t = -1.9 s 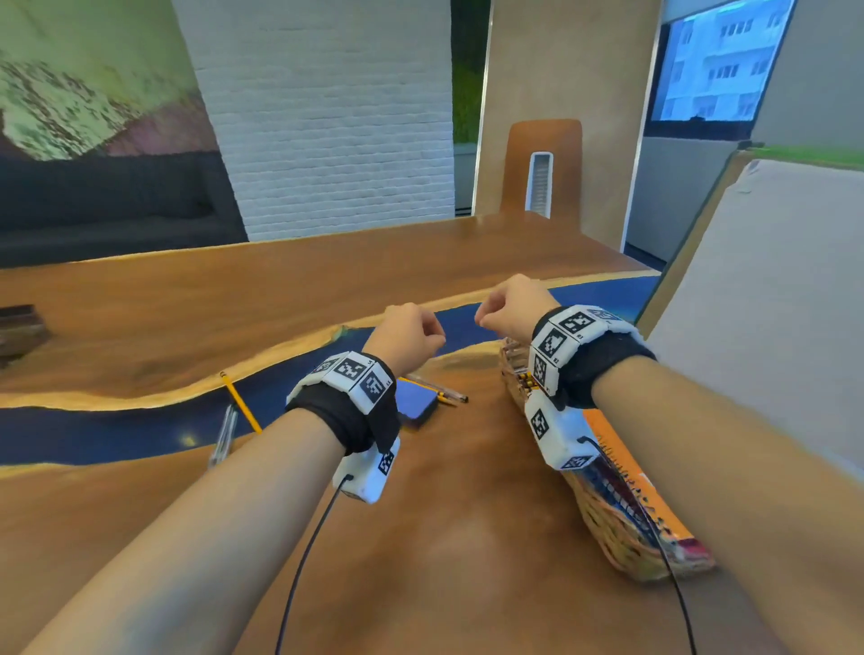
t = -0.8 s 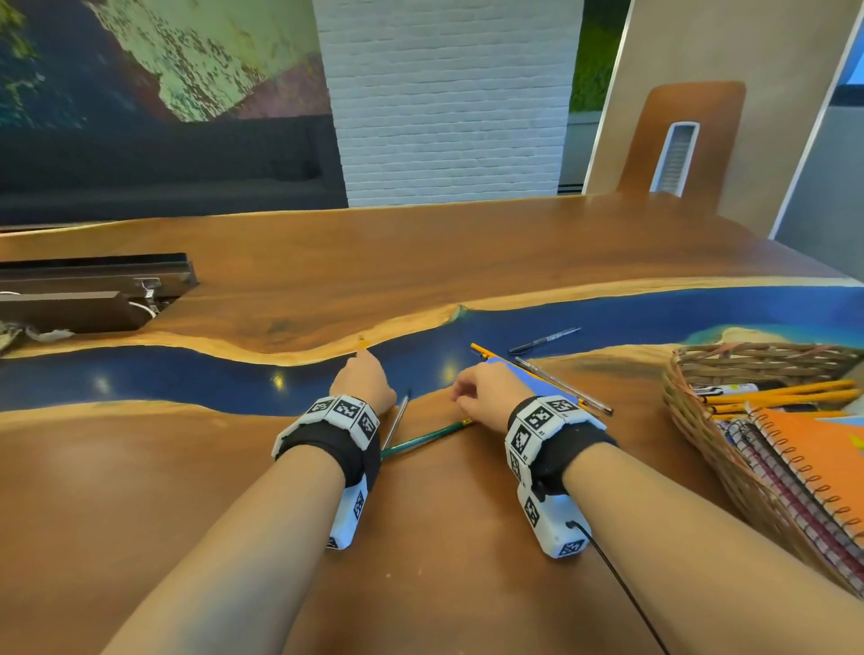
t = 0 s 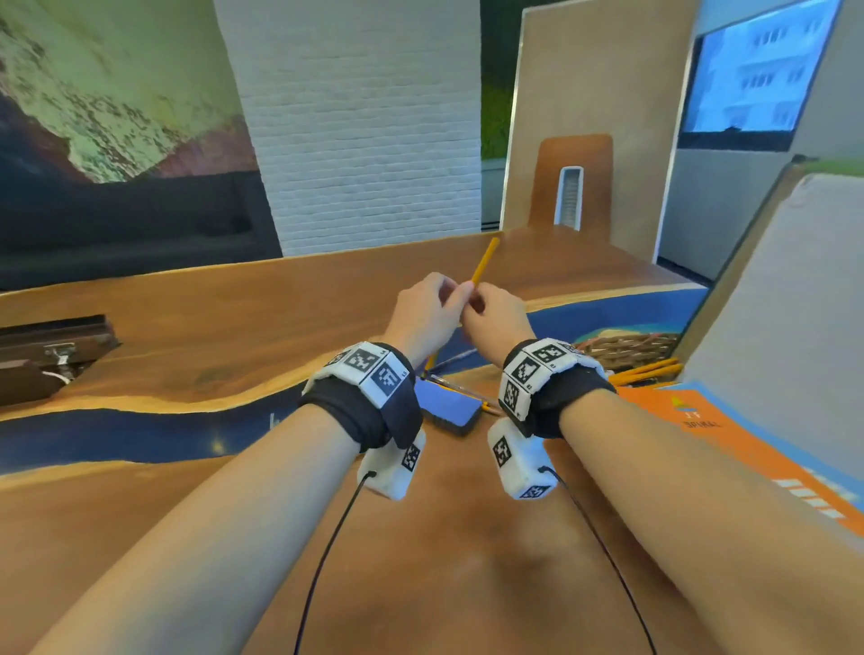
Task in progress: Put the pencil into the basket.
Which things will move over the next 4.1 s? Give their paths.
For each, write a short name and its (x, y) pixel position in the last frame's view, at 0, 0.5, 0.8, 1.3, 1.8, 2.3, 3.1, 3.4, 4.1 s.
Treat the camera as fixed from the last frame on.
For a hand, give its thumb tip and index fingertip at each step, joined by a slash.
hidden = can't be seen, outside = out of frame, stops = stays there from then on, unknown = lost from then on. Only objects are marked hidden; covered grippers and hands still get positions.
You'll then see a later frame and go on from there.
yellow pencil: (466, 294) (642, 309) (626, 365) hidden hidden hidden hidden hidden hidden
yellow pencil: (455, 367) (455, 367) (455, 367) (455, 367) (455, 367) (445, 373) (450, 331) (538, 282) (623, 369)
left hand: (470, 281)/(462, 294) (600, 353)/(601, 337) (594, 375)/(601, 371) (552, 342)/(547, 351) (438, 393)/(430, 409) (423, 385)/(438, 388) (441, 361)/(436, 367) (507, 329)/(512, 349) (581, 374)/(583, 375)
right hand: (460, 298)/(458, 312) (629, 314)/(624, 329) (648, 347)/(668, 328) (593, 334)/(588, 347) (483, 347)/(483, 353) (473, 388)/(470, 394) (471, 384)/(484, 391) (514, 331)/(522, 338) (595, 374)/(615, 371)

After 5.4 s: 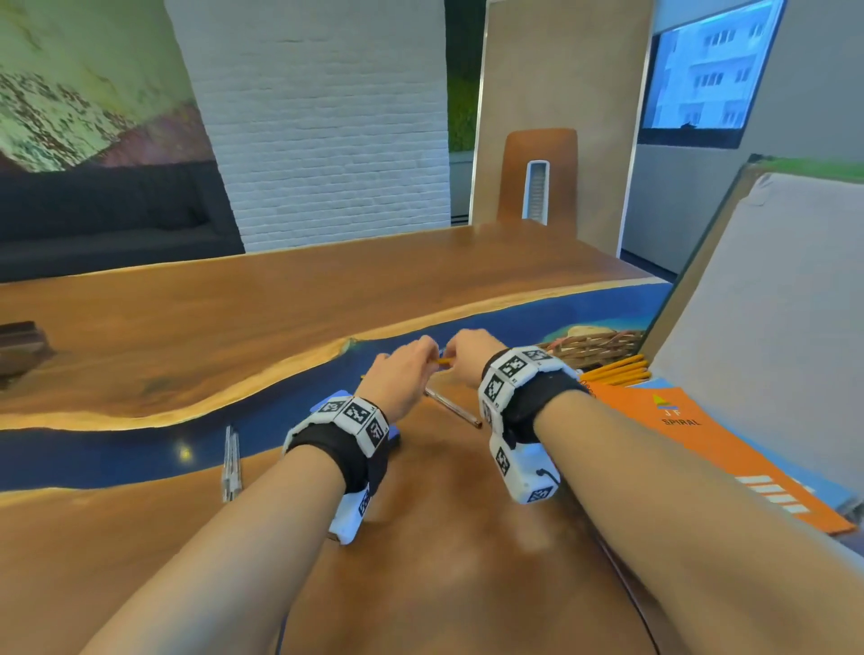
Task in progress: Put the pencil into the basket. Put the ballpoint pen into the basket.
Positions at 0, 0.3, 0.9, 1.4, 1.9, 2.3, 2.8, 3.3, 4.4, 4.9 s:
yellow pencil: (443, 361) (514, 321) (581, 374) hidden hidden hidden hidden hidden hidden hidden
grey ballpoint pen: (452, 406) (452, 406) (452, 406) (452, 406) (452, 406) (396, 399) (393, 405) (390, 377) (612, 339) hidden
left hand: (438, 360)/(435, 361) (468, 327)/(473, 331) (570, 373)/(567, 375) (486, 331)/(485, 335) (259, 418)/(267, 428) (289, 426)/(279, 430) (299, 411)/(294, 412) (400, 386)/(400, 405) (567, 365)/(562, 373) (522, 320)/(532, 324)
right hand: (454, 363)/(451, 369) (549, 313)/(542, 322) (580, 379)/(581, 374) (508, 328)/(503, 340) (433, 396)/(428, 400) (440, 407)/(442, 404) (442, 410)/(444, 415) (414, 396)/(416, 389) (613, 331)/(608, 337) (579, 327)/(580, 335)

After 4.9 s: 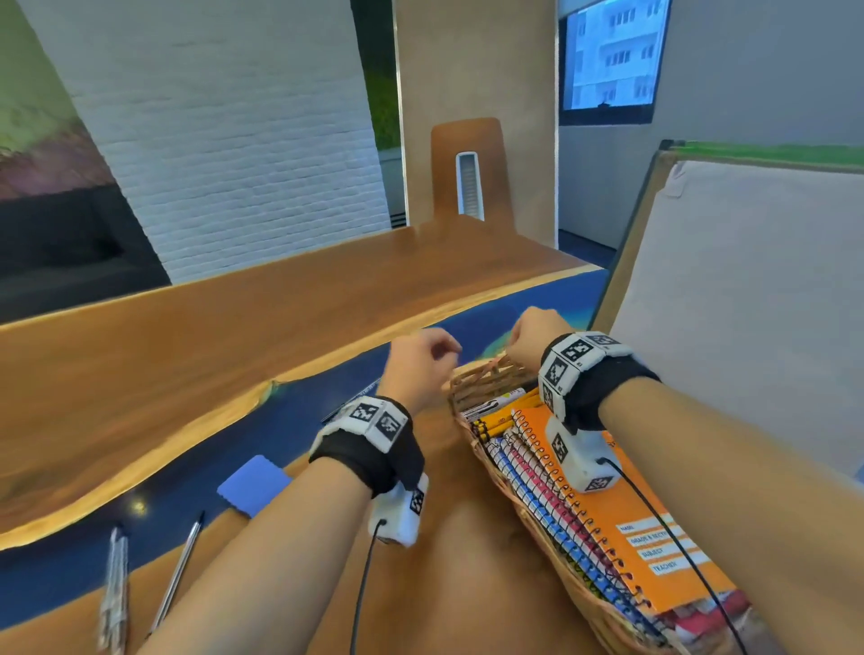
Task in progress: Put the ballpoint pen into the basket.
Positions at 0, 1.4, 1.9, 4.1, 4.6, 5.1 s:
dark-capped ballpoint pen: (359, 396) (412, 348) (519, 364) hidden hidden hidden
wicker basket with notebooks: (587, 513) (587, 513) (587, 513) (479, 432) (480, 437) (475, 449)
left hand: (450, 348)/(462, 350) (409, 319)/(403, 326) (509, 382)/(505, 371) (354, 379)/(365, 366) (351, 393)/(361, 377) (265, 405)/(270, 405)
right hand: (514, 345)/(517, 352) (407, 331)/(418, 309) (519, 330)/(533, 346) unknown

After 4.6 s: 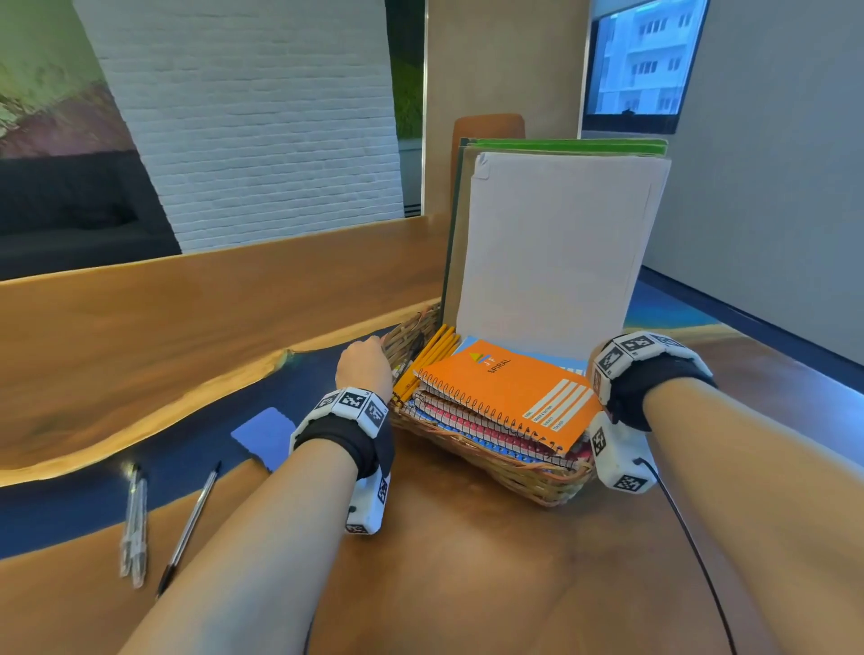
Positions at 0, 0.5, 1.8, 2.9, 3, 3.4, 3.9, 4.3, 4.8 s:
black-tipped ballpoint pen: (189, 529) hidden hidden (387, 330) (401, 332) (404, 362) hidden hidden hidden
clear ballpoint pen: (130, 521) (130, 521) (130, 521) (130, 521) (130, 521) (130, 521) (126, 539) (124, 552) (207, 465)
left hand: (368, 364)/(377, 350) (288, 365)/(291, 367) (316, 381)/(315, 374) (384, 343)/(377, 339) (392, 341)/(394, 337) (390, 362)/(394, 369) (273, 364)/(285, 369) (159, 528)/(127, 529) (197, 470)/(175, 480)
right hand: (593, 388)/(587, 393) (498, 341)/(505, 345) (310, 337)/(316, 356) (388, 320)/(394, 317) (413, 322)/(416, 317) (411, 334)/(406, 336) (343, 333)/(330, 339) (229, 465)/(211, 476) (202, 483)/(199, 455)

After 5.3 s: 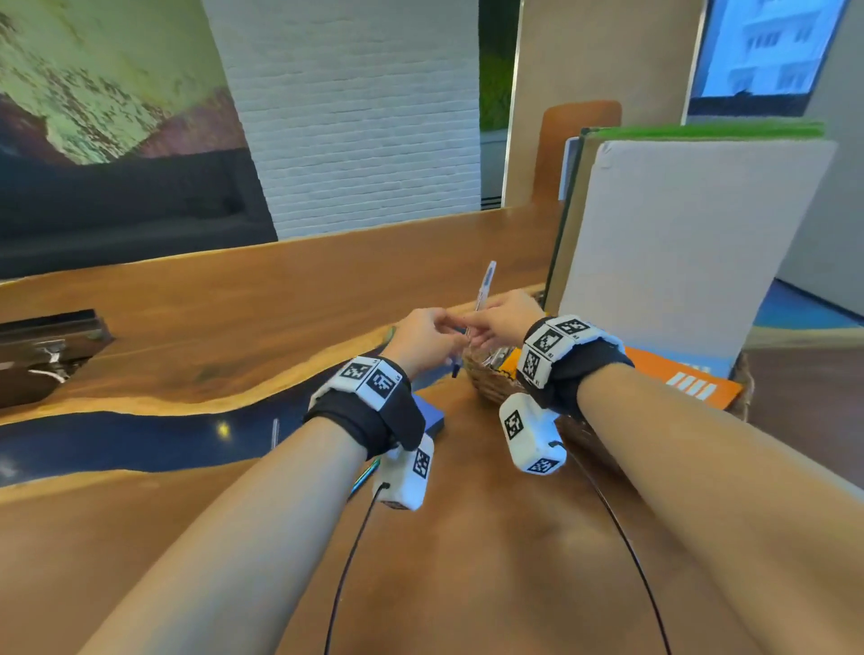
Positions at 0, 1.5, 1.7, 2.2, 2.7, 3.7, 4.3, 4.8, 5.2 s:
clear ballpoint pen: (274, 434) (274, 434) (274, 434) (274, 434) (274, 434) hidden (287, 450) (361, 336) (466, 286)
green paintbrush: (365, 477) (365, 477) (308, 539) (398, 336) (538, 274) hidden (516, 340) stops
left hand: (466, 336)/(463, 330) (326, 493)/(316, 487) (319, 543)/(311, 526) (381, 283)/(366, 290) (523, 309)/(516, 294) (355, 335)/(361, 332) (278, 475)/(262, 481) (348, 307)/(338, 315) (475, 308)/(471, 297)
right hand: (461, 319)/(468, 333) (359, 488)/(337, 480) (361, 510)/(341, 502) (379, 333)/(381, 336) (509, 289)/(520, 288) (395, 320)/(380, 320) (307, 430)/(292, 438) (350, 314)/(349, 330) (460, 262)/(467, 282)

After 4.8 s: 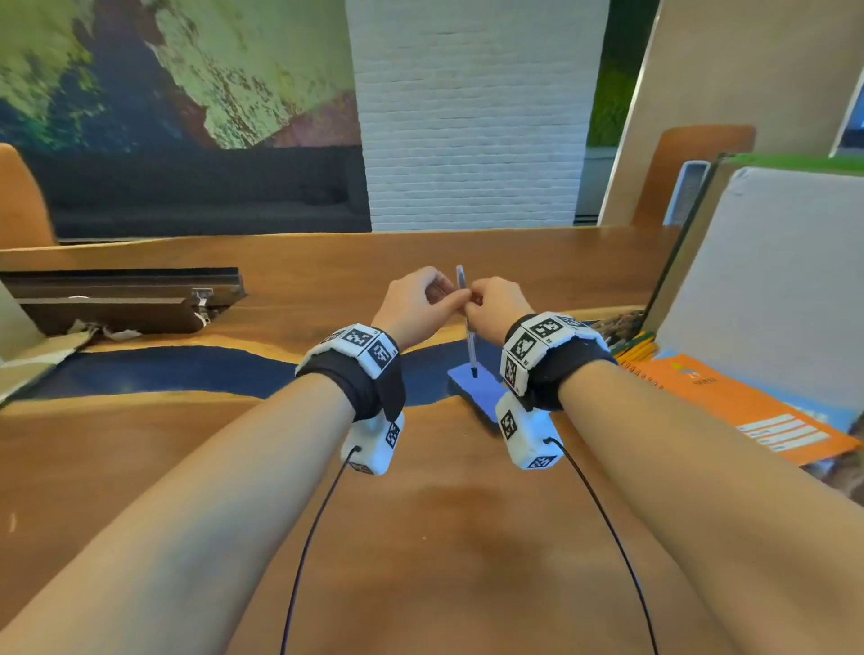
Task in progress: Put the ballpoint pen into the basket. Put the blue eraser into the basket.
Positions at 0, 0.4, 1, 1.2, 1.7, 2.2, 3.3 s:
clear ballpoint pen: (467, 321) (575, 290) (622, 326) hidden hidden hidden hidden
blue eraser: (479, 390) (479, 390) (479, 390) (479, 390) (479, 390) (479, 390) (514, 366)
left hand: (467, 291)/(455, 298) (581, 312)/(578, 301) (601, 340)/(604, 341) (593, 344)/(595, 359) (596, 348)/(600, 358) (544, 309)/(553, 313) (501, 321)/(488, 342)
right hand: (466, 298)/(461, 313) (574, 267)/(575, 287) (650, 337)/(640, 340) (629, 343)/(611, 344) (628, 353)/(608, 350) (606, 336)/(592, 341) (499, 392)/(531, 380)

